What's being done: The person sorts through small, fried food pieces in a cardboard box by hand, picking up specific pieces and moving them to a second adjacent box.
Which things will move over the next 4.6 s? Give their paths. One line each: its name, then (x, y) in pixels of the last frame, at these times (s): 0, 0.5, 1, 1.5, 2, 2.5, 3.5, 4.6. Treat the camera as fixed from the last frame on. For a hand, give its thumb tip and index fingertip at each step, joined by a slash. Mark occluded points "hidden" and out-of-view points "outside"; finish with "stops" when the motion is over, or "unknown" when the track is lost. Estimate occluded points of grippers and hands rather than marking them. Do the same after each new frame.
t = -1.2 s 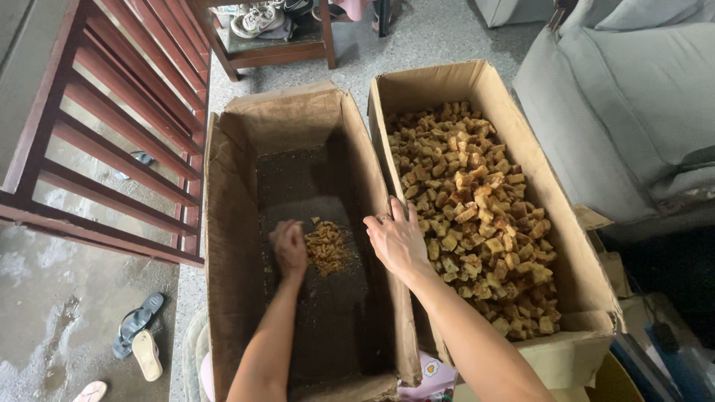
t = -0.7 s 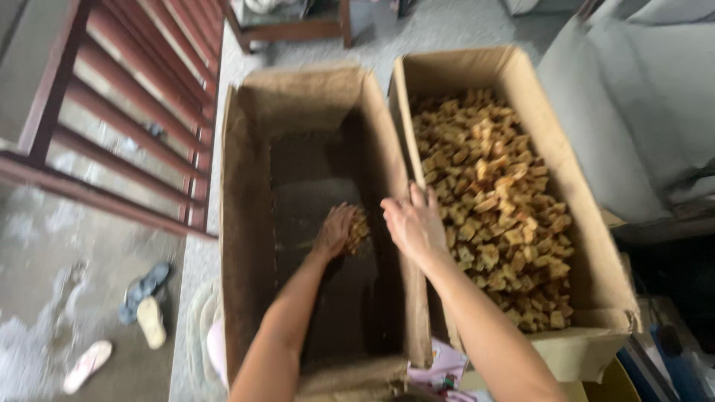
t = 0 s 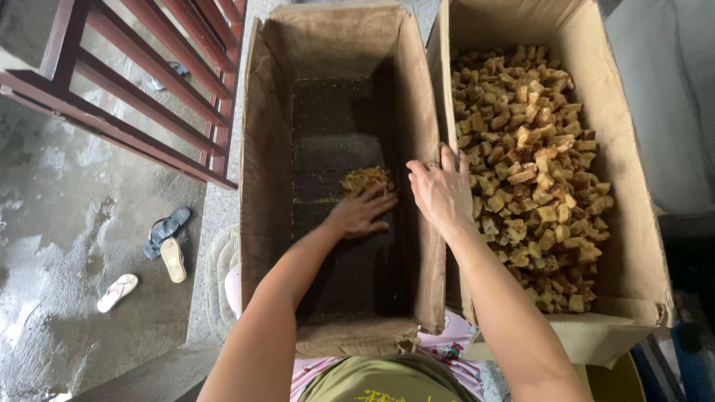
small pile of fried crumbs: (366, 183) (368, 185) (368, 187) (367, 193) (365, 190) (361, 192) (386, 190) (367, 200)
left hand: (389, 227)/(396, 198) (401, 229)/(404, 199) (381, 230)/(386, 206) (351, 236)/(356, 212) (354, 219)/(357, 215) (396, 221)/(403, 200) (392, 197)/(394, 178) (345, 181)/(366, 183)
right hand: (411, 172)/(410, 162) (413, 173)/(412, 163) (414, 174)/(414, 161) (483, 141)/(482, 131) (433, 157)/(448, 134) (426, 164)/(451, 128) (428, 162)/(447, 128) (364, 195)/(355, 181)

